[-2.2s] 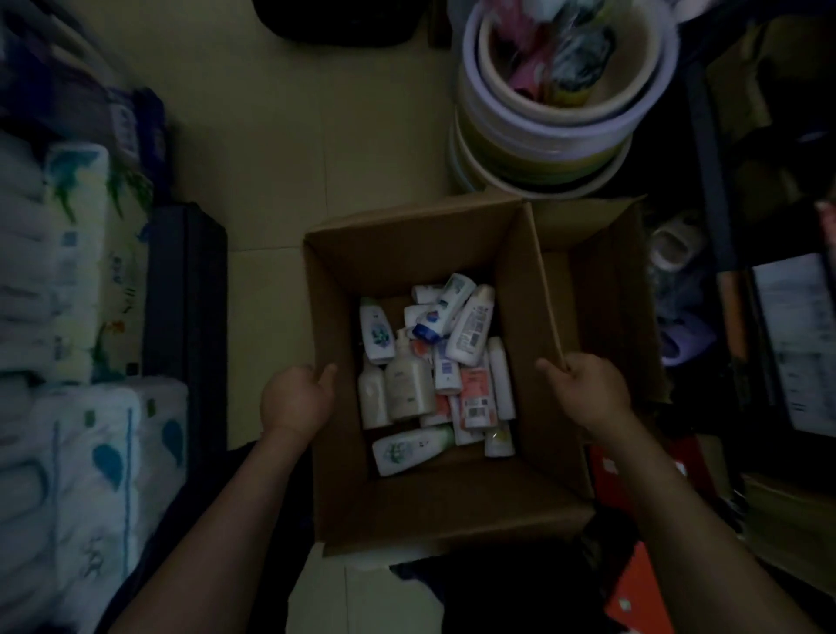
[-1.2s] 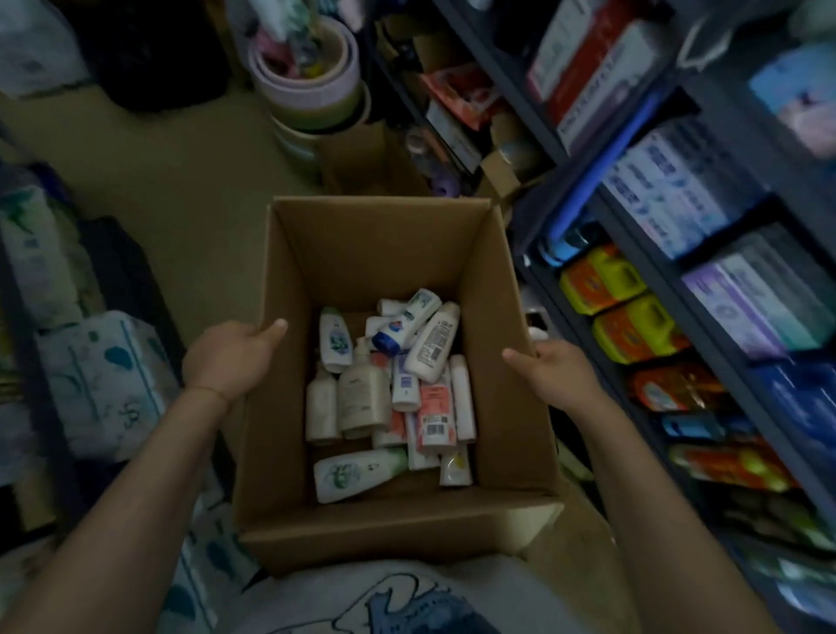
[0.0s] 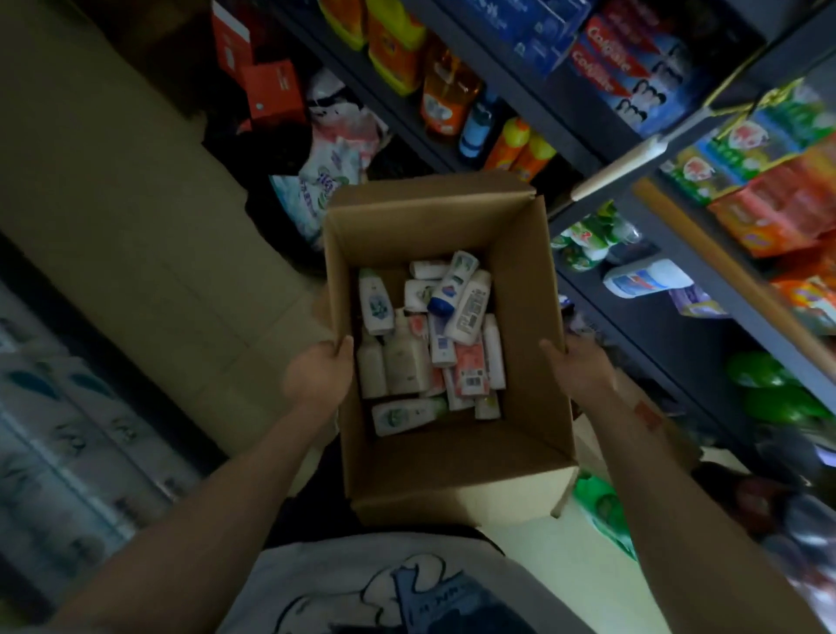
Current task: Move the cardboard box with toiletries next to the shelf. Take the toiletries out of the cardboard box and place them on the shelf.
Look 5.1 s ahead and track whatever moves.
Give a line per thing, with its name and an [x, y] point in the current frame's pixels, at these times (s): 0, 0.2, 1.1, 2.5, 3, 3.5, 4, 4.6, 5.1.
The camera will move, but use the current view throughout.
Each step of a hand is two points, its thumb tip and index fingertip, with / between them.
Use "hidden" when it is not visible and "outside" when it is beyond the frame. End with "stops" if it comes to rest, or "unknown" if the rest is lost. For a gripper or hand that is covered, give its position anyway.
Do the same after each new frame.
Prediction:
open cardboard box: [447, 350] [446, 345] [477, 337] [472, 318] stops
cream pump bottle with black label: [406, 359] [406, 359] [406, 359] [449, 356] [497, 259] outside hidden hidden hidden
left hand: [346, 335]/[340, 374] [352, 338]/[346, 372] [398, 390]/[403, 416] [389, 327]/[361, 302] [428, 265]/[442, 284] unknown
right hand: [544, 338]/[549, 357] [546, 336]/[559, 355] [547, 266]/[558, 263] [443, 377]/[468, 344] [508, 303]/[511, 272] unknown

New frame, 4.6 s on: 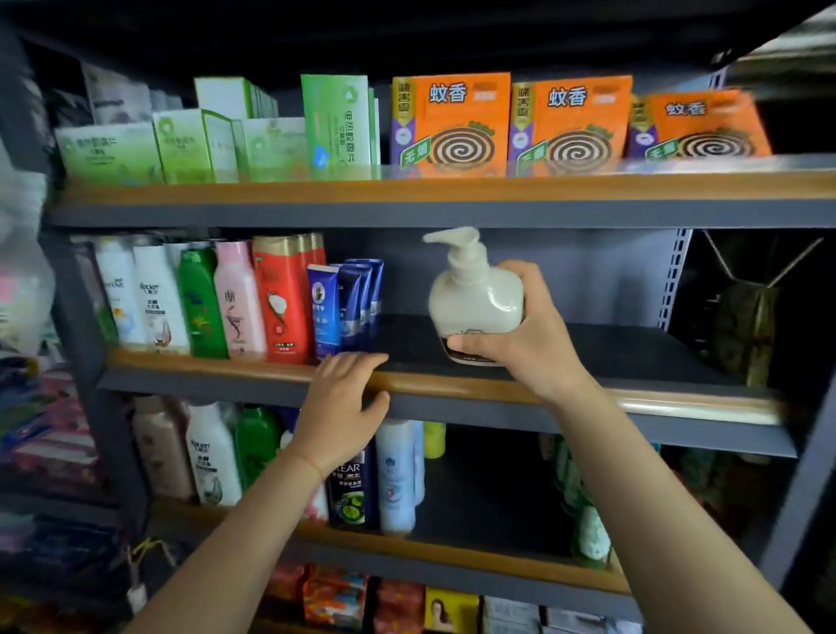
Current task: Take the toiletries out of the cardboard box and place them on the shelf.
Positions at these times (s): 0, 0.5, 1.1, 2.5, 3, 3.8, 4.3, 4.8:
cream pump bottle with black label: [475, 303] [413, 316] [405, 320] stops
cream pump bottle with black label: outside outside outside outside outside outside outside [297, 479]
left hand: [386, 388]/[387, 352] [394, 384]/[383, 346] [225, 555]/[221, 581] outside outside outside outside [306, 487]/[291, 429]
right hand: [449, 345]/[490, 276] [393, 336]/[436, 310] [256, 467]/[261, 475] outside outside outside outside [288, 533]/[307, 452]

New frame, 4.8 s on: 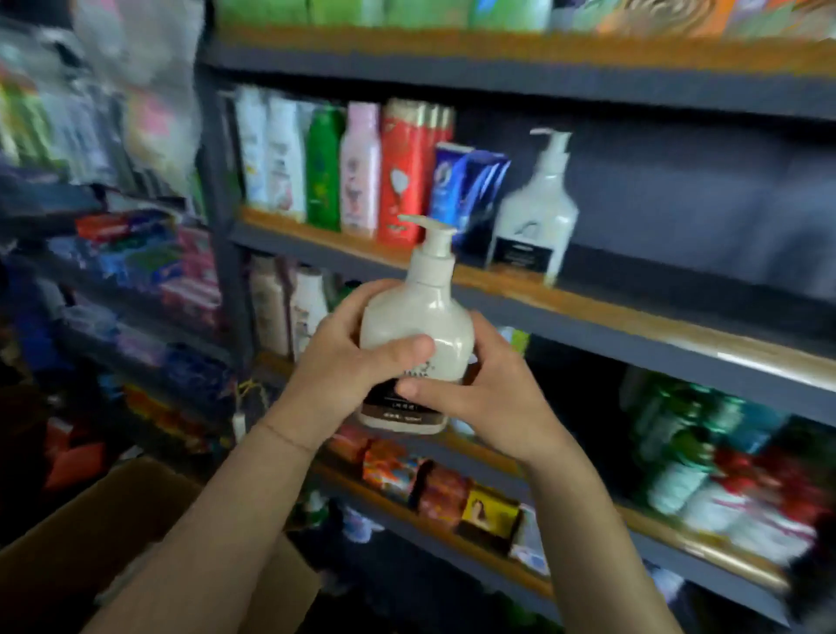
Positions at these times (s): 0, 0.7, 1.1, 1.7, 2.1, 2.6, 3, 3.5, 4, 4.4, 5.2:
cream pump bottle with black label: [536, 222] [541, 224] [539, 218] hidden hidden hidden hidden hidden hidden hidden [557, 203]
cream pump bottle with black label: [415, 342] [675, 223] [608, 234] [539, 221] stops
pink floral Lux bottle: [219, 596] [219, 596] [219, 596] [219, 596] [219, 596] [219, 596] [215, 599] [161, 583] [201, 487] [472, 427] [530, 405]
left hand: [427, 349]/[415, 296] [559, 241]/[529, 184] [532, 185]/[516, 164] [390, 308]/[403, 310] outside [66, 615]/[51, 596] [63, 627]/[63, 604] [67, 609]/[76, 617] [195, 434]/[226, 428] [483, 370]/[483, 396] [498, 449]/[505, 438]
right hand: [399, 388]/[421, 324] [641, 268]/[708, 199] [599, 257]/[632, 229] [464, 285]/[460, 282] [214, 557]/[210, 568] [199, 593]/[205, 597] [201, 589]/[209, 605] [142, 566]/[146, 584] [204, 498]/[227, 496] [453, 468]/[462, 422] [522, 421]/[543, 396]

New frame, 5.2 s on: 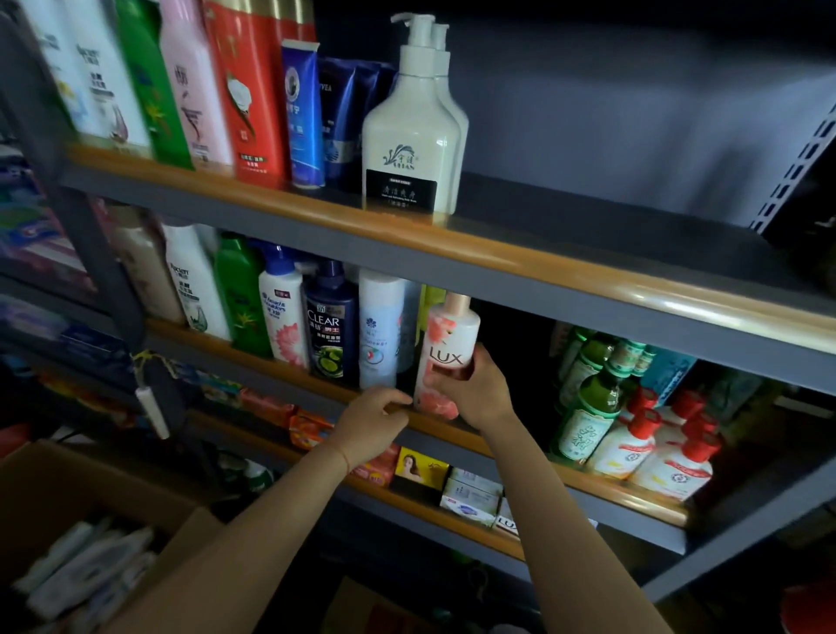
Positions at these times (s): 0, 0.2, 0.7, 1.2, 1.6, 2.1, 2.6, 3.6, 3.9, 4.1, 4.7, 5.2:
pink floral Lux bottle: [445, 359] [446, 353] [462, 338] stops
pink floral Lux bottle: outside outside outside outside outside outside outside [124, 485] [348, 397] [440, 378] [457, 353] [454, 351]
left hand: [403, 410]/[414, 397] [401, 410]/[415, 398] [371, 396]/[391, 392] [47, 587]/[64, 580] outside outside outside [129, 439]/[129, 444] [371, 405]/[345, 363] [386, 358]/[417, 361] [456, 384]/[455, 344] [477, 363]/[460, 324]
right hand: [427, 378]/[454, 350] [426, 372]/[452, 347] [441, 373]/[452, 364] [150, 538]/[143, 554] [55, 611]/[89, 613] outside/[124, 619] outside [107, 530]/[131, 492] [339, 452]/[343, 433] [405, 428]/[427, 385] [454, 397]/[472, 357] [451, 396]/[485, 355]

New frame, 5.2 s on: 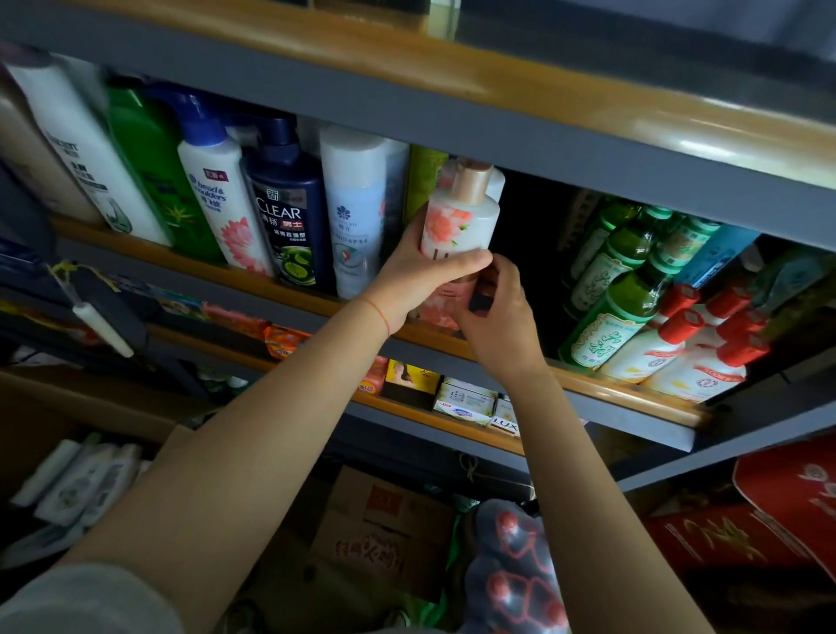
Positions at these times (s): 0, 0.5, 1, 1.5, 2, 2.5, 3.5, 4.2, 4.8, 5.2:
white bottle with pale gold cap: [111, 484] [111, 484] [111, 484] [111, 484] [76, 497] outside outside outside hidden hidden
left hand: [484, 263]/[460, 212] [305, 332]/[318, 324] outside outside outside outside [435, 86]/[471, 11] [433, 116]/[477, 15] [90, 409]/[104, 400] outside
right hand: [449, 303]/[490, 252] [350, 355]/[342, 353] [43, 492]/[44, 505] [93, 504]/[115, 506] [55, 505]/[90, 500] outside outside outside [145, 380]/[139, 396] [58, 499]/[84, 504]

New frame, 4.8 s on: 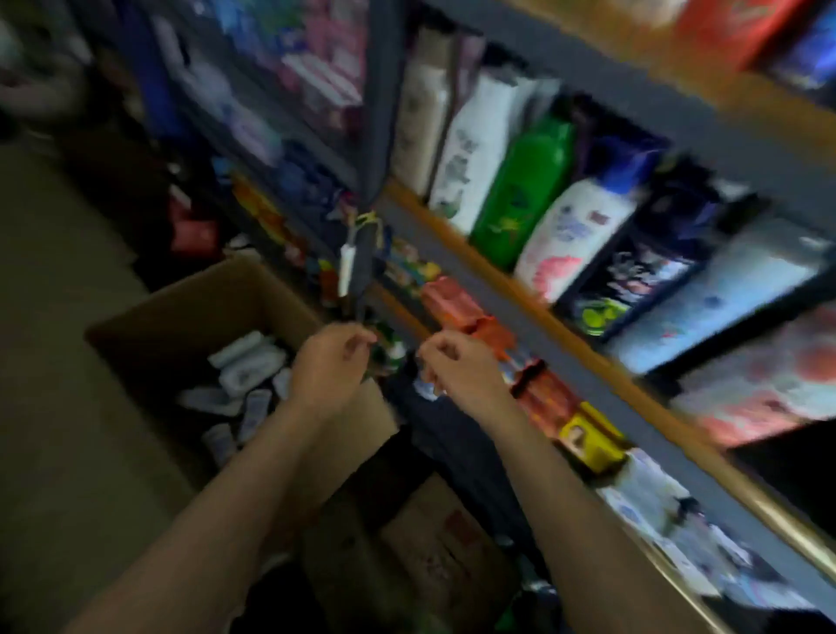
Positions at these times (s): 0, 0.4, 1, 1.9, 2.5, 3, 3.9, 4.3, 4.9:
white bottle with pale gold cap: [282, 383] [282, 383] [285, 388] [270, 320] outside outside outside hidden hidden
left hand: [362, 348]/[372, 345] [157, 400]/[144, 382] [177, 374]/[179, 372] [270, 286]/[288, 301] outside outside [694, 314]/[697, 308] [231, 387]/[242, 387] [154, 335]/[123, 292]
right hand: [428, 351]/[425, 365] [263, 388]/[273, 401] [279, 406]/[308, 390] [273, 323]/[268, 334] outside outside [835, 267]/[828, 296] [314, 358]/[321, 371] [241, 359]/[251, 364]

